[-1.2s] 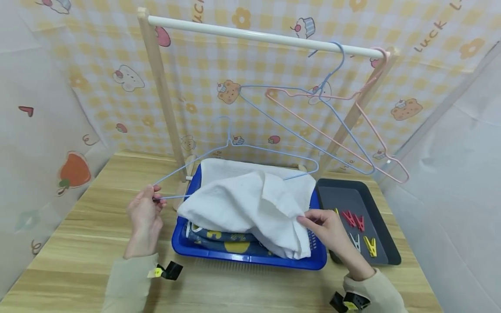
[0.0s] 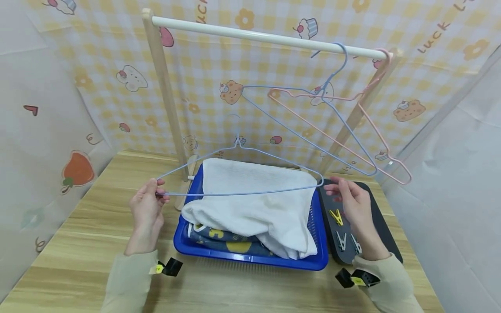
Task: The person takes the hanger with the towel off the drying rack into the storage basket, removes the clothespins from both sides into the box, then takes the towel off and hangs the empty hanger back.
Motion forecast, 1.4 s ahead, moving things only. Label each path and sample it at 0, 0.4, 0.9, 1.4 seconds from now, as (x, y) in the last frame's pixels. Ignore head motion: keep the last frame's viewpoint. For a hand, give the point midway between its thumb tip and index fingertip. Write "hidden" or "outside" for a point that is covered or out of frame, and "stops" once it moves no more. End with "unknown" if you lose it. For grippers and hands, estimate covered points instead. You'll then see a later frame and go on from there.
blue wire hanger: (239, 170) (253, 190) (262, 169) (295, 113)
left hand: (154, 180) (164, 181) (167, 181) (181, 192)
right hand: (330, 180) (313, 191) (335, 180) (359, 137)

